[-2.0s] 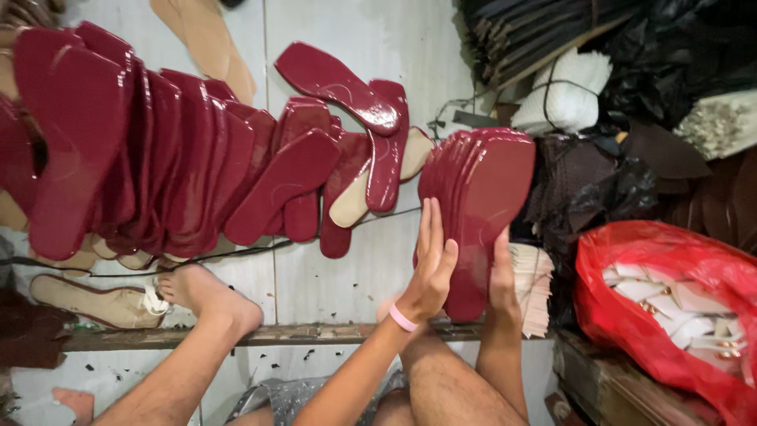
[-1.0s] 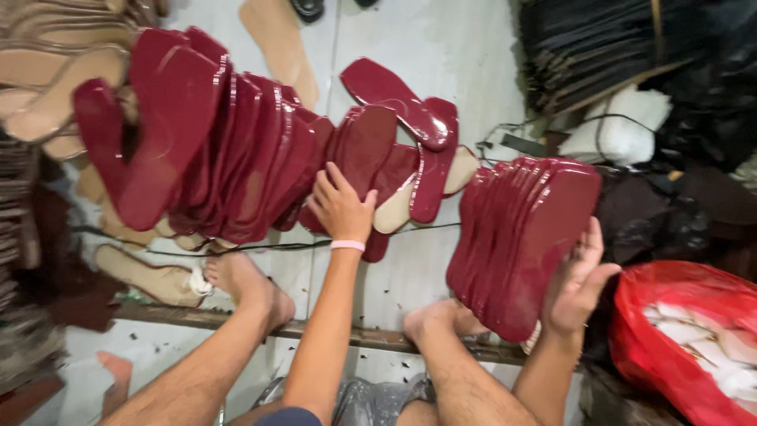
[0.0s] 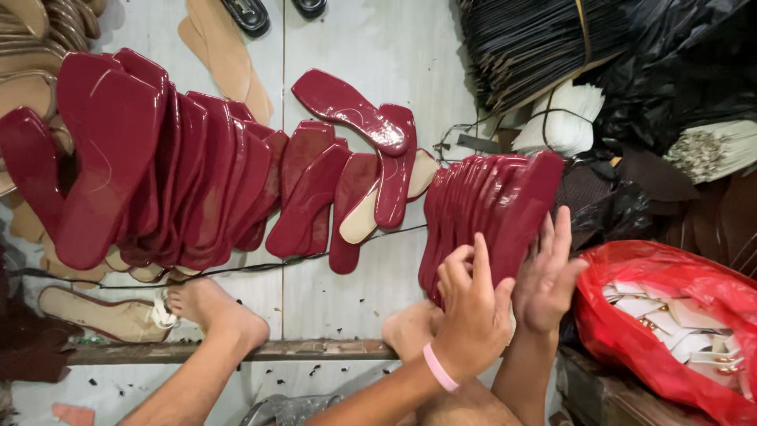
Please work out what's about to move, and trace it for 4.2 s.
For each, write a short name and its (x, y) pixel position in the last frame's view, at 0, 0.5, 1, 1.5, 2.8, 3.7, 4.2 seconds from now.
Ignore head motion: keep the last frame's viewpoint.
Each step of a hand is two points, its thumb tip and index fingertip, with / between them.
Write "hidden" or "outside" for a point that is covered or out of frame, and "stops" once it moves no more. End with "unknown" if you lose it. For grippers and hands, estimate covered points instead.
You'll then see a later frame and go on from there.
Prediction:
glossy maroon insole: (520, 225) (512, 235) (505, 247) (505, 247) (505, 247) hidden hidden
glossy maroon insole: (395, 169) (395, 169) (395, 169) (347, 202) (332, 91) (524, 215) (517, 239)
glossy maroon insole: (349, 110) (349, 110) (349, 110) (349, 110) (302, 85) (488, 191) (483, 211)
left hand: (511, 282)/(478, 231) (476, 289)/(439, 245) (397, 215)/(370, 177) (351, 246)/(320, 219) (352, 131)/(306, 104) (537, 308)/(477, 237) (487, 188)/(460, 141)
right hand: (591, 259)/(565, 201) (536, 250)/(555, 210) (570, 264)/(546, 213) (565, 262)/(539, 215) (537, 256)/(536, 216) (544, 255)/(540, 209) (543, 254)/(554, 202)

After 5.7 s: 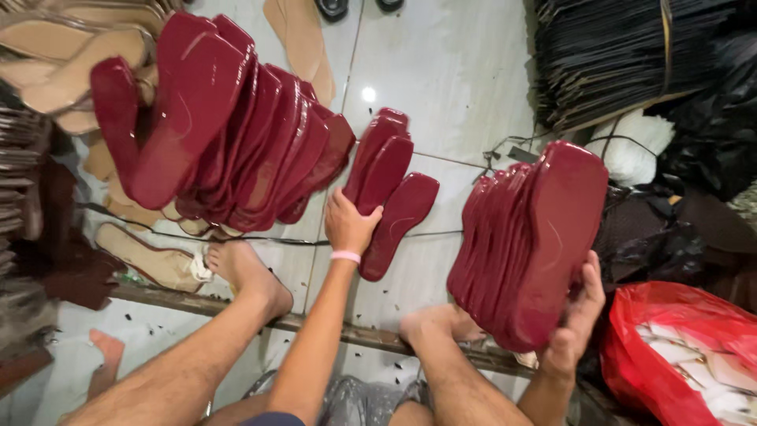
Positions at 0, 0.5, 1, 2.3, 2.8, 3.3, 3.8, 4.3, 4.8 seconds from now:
glossy maroon insole: (399, 224) (399, 224) (429, 220) hidden hidden hidden hidden hidden hidden
small bunch of maroon insoles: (376, 172) (386, 171) (415, 206) (392, 215) (471, 235) (586, 254) (582, 261) (570, 248) (570, 248)
left hand: (382, 205)/(340, 181) (385, 219)/(358, 200) (416, 252)/(384, 232) (399, 230)/(390, 197) (475, 240)/(458, 208) (598, 251)/(532, 194) (544, 232)/(518, 192) (480, 216)/(485, 193) (412, 211)/(397, 187)
right hand: (565, 335)/(592, 265) (531, 316)/(583, 262) (530, 314)/(577, 258) (549, 307)/(594, 252) (606, 295)/(615, 241) (628, 297)/(618, 236) (672, 313)/(635, 243) (690, 319)/(644, 246) (676, 323)/(647, 250)

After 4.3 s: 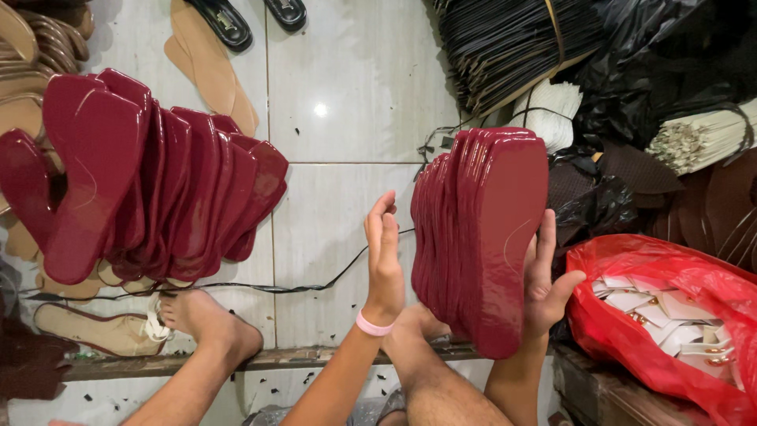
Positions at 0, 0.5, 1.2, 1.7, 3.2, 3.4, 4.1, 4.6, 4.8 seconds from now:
bunch of maroon insoles: (92, 183) (92, 183) (99, 153) (195, 198) (326, 250) (341, 255) (287, 279) (369, 242) (373, 234)
left hand: (387, 219)/(394, 194) (325, 227)/(308, 206) (148, 204)/(39, 169) (210, 270)/(154, 236) (285, 249)/(291, 240) (326, 245)/(329, 237) (308, 293)/(311, 273) (352, 244)/(326, 236) (364, 246)/(354, 232)
right hand: (586, 273)/(545, 214) (579, 280)/(550, 216) (208, 296)/(185, 251) (182, 267)/(218, 210) (306, 270)/(335, 236) (341, 271)/(364, 252) (351, 325)/(381, 294) (371, 288)/(368, 281) (390, 304)/(390, 295)

